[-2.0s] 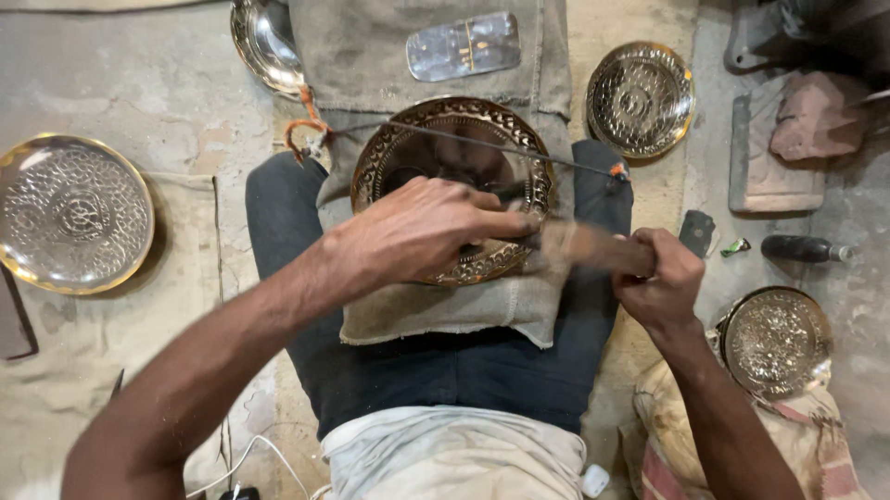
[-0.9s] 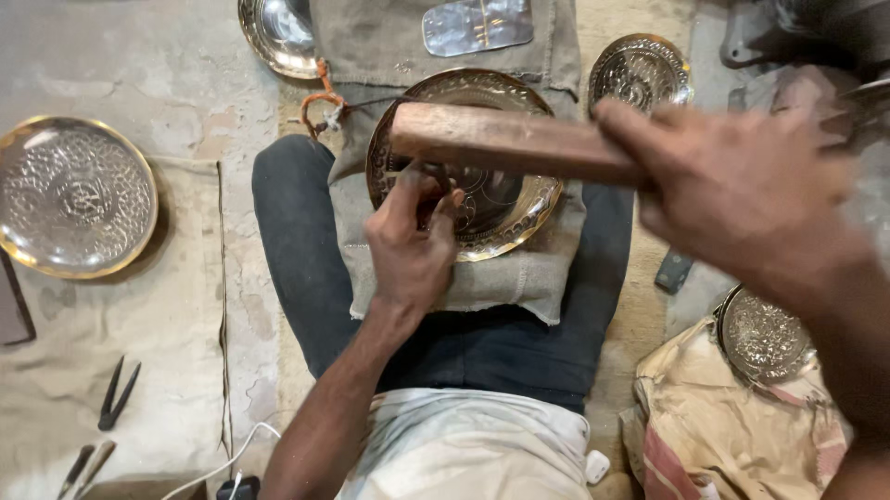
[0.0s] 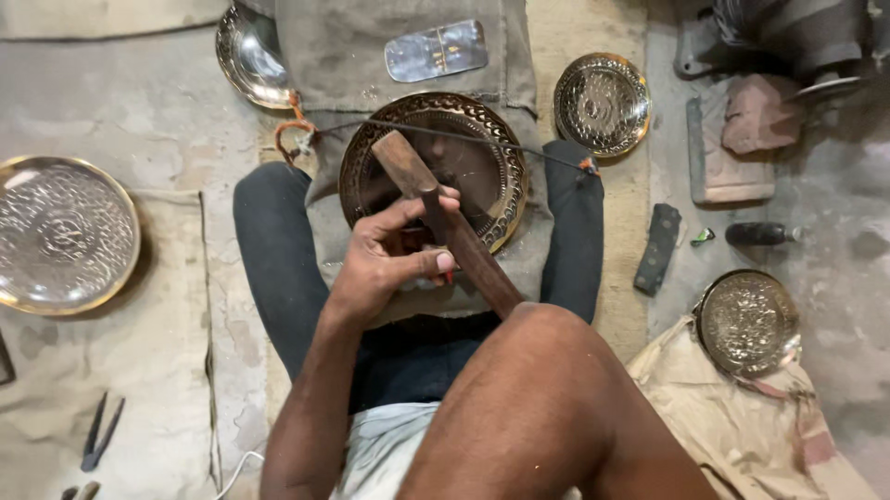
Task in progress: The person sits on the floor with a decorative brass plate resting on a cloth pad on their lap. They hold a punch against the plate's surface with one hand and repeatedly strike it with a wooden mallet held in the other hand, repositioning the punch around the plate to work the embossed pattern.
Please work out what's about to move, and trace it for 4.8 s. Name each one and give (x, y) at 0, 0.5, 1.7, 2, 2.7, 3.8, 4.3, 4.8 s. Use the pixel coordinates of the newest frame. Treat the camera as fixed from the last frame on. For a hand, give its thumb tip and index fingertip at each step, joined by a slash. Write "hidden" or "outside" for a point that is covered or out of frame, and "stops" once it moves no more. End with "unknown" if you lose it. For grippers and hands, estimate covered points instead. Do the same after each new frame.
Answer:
wooden mallet stick: (459, 233) (459, 233) (519, 156) (495, 168) (572, 164) (577, 254) (567, 178) (554, 154)
metal punch: (435, 229) (444, 224) (413, 204) (416, 209) (456, 196) (492, 223) (413, 206) (422, 214)
left hand: (448, 259)/(451, 209) (449, 258)/(458, 207) (441, 219)/(415, 190) (439, 223)/(407, 195) (449, 224)/(458, 177) (463, 232)/(506, 212) (443, 216)/(419, 187) (431, 221)/(420, 171)
right hand: (363, 490)/(325, 414) (443, 298)/(472, 238) (553, 232)/(552, 160) (557, 194)/(526, 132) (628, 230)/(608, 165) (586, 294)/(611, 259) (594, 216)/(605, 155) (605, 158)/(563, 109)

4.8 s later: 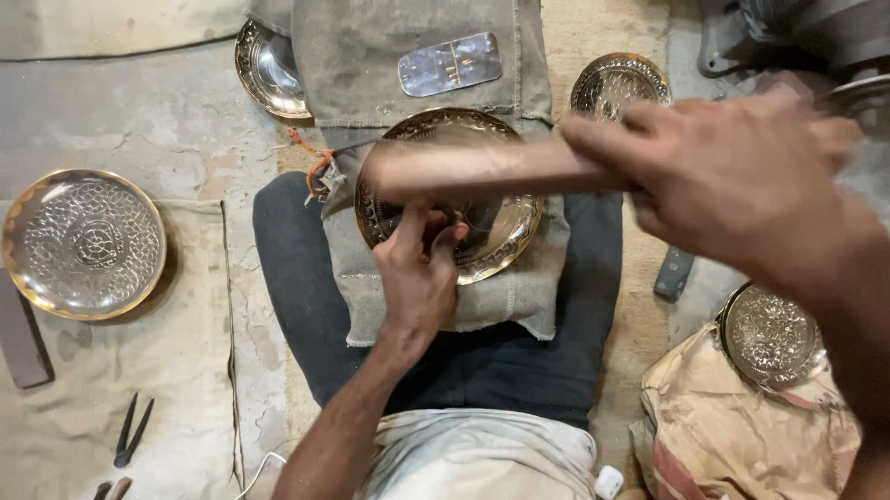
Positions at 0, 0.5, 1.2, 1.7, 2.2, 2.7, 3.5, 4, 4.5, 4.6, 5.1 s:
wooden mallet stick: (570, 164) (608, 208) (596, 286) (622, 258) (598, 178) (519, 143) (633, 236) (608, 249) (607, 230) (653, 203) (572, 168)
metal punch: (437, 222) (488, 212) (523, 246) (517, 227) (431, 197) (441, 202) (510, 222) (520, 221) (509, 209) (495, 200) (422, 196)
left hand: (445, 229)/(434, 179) (457, 228)/(495, 186) (487, 241)/(535, 235) (486, 236)/(528, 218) (457, 214)/(434, 180) (451, 225)/(439, 189) (484, 234)/(529, 201) (481, 225)/(538, 207) (464, 221)/(518, 200) (450, 228)/(506, 186) (447, 205)/(433, 183)
right hand: (623, 167)/(579, 117) (622, 255)/(638, 193) (586, 311)/(624, 276) (604, 285)/(633, 263) (616, 231)/(637, 157) (581, 156)/(554, 94) (610, 274)/(626, 245) (598, 291)/(631, 261) (611, 268)/(638, 238) (615, 261)/(639, 224) (619, 211)/(620, 149)

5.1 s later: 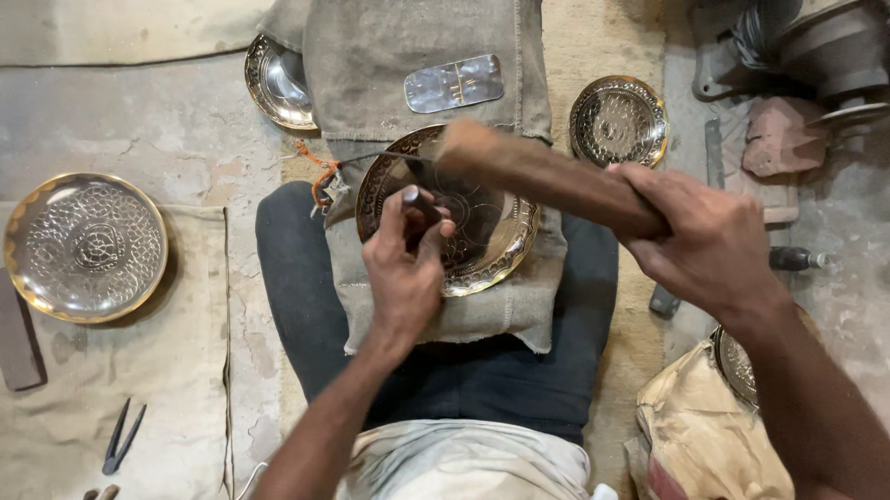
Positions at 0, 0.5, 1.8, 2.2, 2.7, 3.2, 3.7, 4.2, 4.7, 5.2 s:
wooden mallet stick: (570, 185) (538, 164) (588, 201) (584, 228) (565, 185) (527, 126) (566, 204) (565, 255) (539, 171) (479, 168)
metal punch: (423, 208) (430, 225) (480, 205) (483, 213) (465, 200) (405, 196) (455, 216) (482, 239) (430, 217) (407, 229)
left hand: (447, 218)/(434, 196) (445, 219)/(430, 194) (451, 236)/(494, 185) (463, 227)/(503, 190) (444, 219)/(484, 176) (426, 217)/(418, 184) (454, 241)/(479, 198) (445, 255)/(489, 234) (434, 247)/(431, 203) (430, 245)/(400, 208)
right hand: (615, 228)/(617, 168) (582, 186)/(547, 120) (617, 247)/(634, 196) (610, 267)/(623, 225) (610, 231)/(612, 180) (534, 207)/(550, 173) (555, 278)/(587, 230) (584, 296)/(601, 260) (589, 228)/(572, 157) (563, 189)/(522, 150)

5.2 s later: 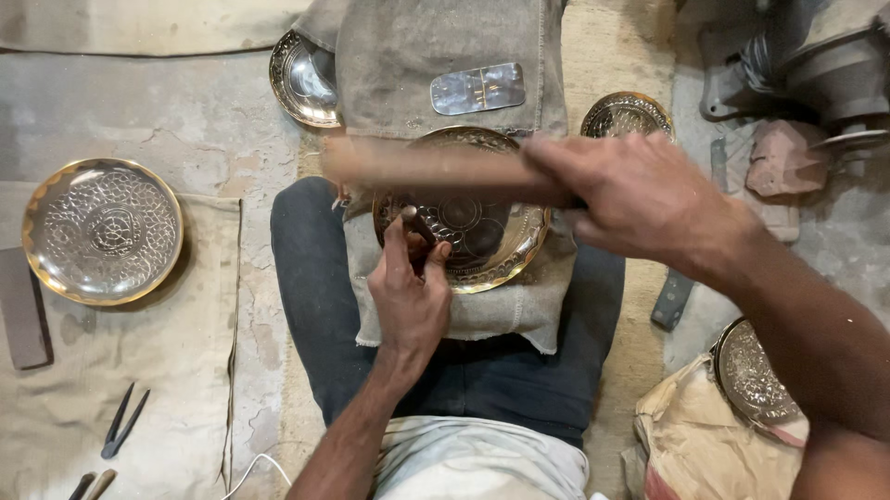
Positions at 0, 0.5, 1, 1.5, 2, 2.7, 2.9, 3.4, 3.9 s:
wooden mallet stick: (494, 172) (527, 176) (524, 187) (524, 164) (561, 169) (602, 249) (590, 251) (595, 225) (591, 254)
metal punch: (420, 228) (423, 235) (427, 239) (435, 229) (458, 219) (501, 239) (503, 238) (491, 233) (499, 241)
left hand: (441, 245)/(414, 207) (455, 243)/(432, 206) (453, 243)/(440, 225) (455, 245)/(434, 218) (451, 243)/(461, 199) (479, 256)/(518, 227) (472, 255)/(503, 232) (471, 259)/(497, 218) (475, 251)/(519, 231)
right hand: (574, 196)/(536, 156) (582, 188)/(547, 156) (588, 202)/(550, 157) (577, 179)/(552, 141) (629, 214)/(617, 179) (609, 292)/(635, 259) (611, 285)/(630, 252) (615, 289)/(620, 233) (592, 298)/(620, 264)

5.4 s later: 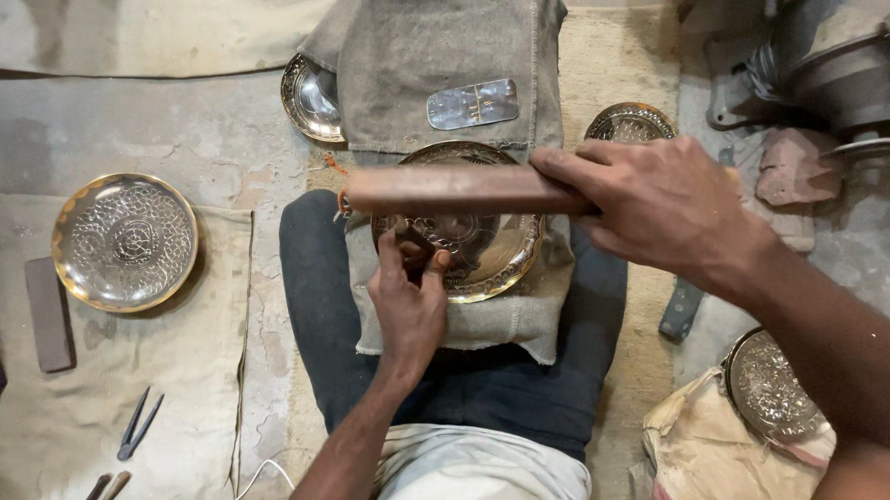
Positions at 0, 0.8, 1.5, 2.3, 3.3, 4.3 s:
wooden mallet stick: (515, 189) (541, 194) (577, 227) (588, 237) (567, 195) (535, 179)
metal punch: (417, 242) (441, 230) (452, 218) (353, 51) (469, 211) (458, 221)
left hand: (440, 252)/(418, 230) (455, 248)/(449, 206) (461, 239)/(461, 196) (382, 81)/(357, 25) (459, 231)/(476, 183) (445, 240)/(458, 197)
right hand: (573, 206)/(537, 162) (594, 228)/(567, 169) (577, 284)/(593, 237) (563, 277)/(578, 243) (593, 249)/(605, 189) (594, 223)/(583, 166)

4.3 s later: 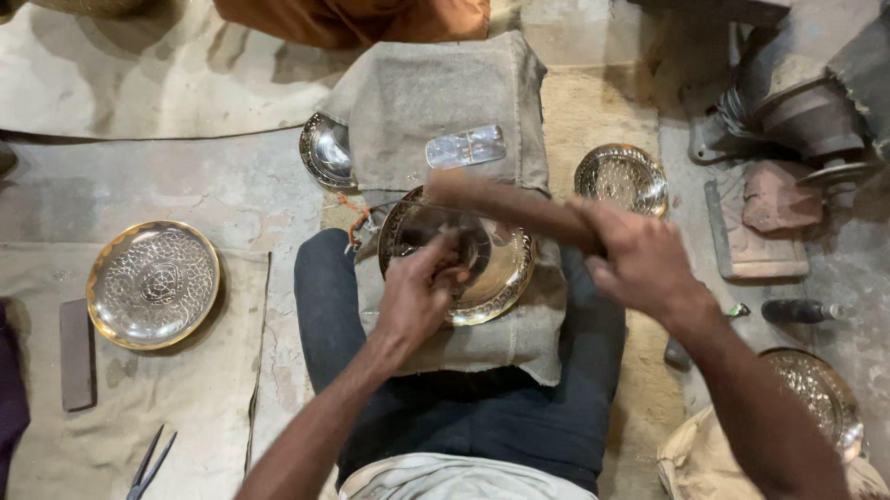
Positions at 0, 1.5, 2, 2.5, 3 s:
wooden mallet stick: (528, 212) (559, 249) (611, 329) (598, 254) (575, 214)
metal punch: (459, 253) (488, 257) (510, 301) (453, 241) (476, 260)
left hand: (448, 270)/(458, 230) (472, 279)/(493, 248) (473, 296)/(526, 290) (467, 270)/(466, 232) (463, 281)/(478, 237)
right hand: (587, 250)/(571, 199) (614, 298)/(605, 253) (607, 317)/(618, 298) (600, 284)/(620, 245) (602, 253)/(590, 213)

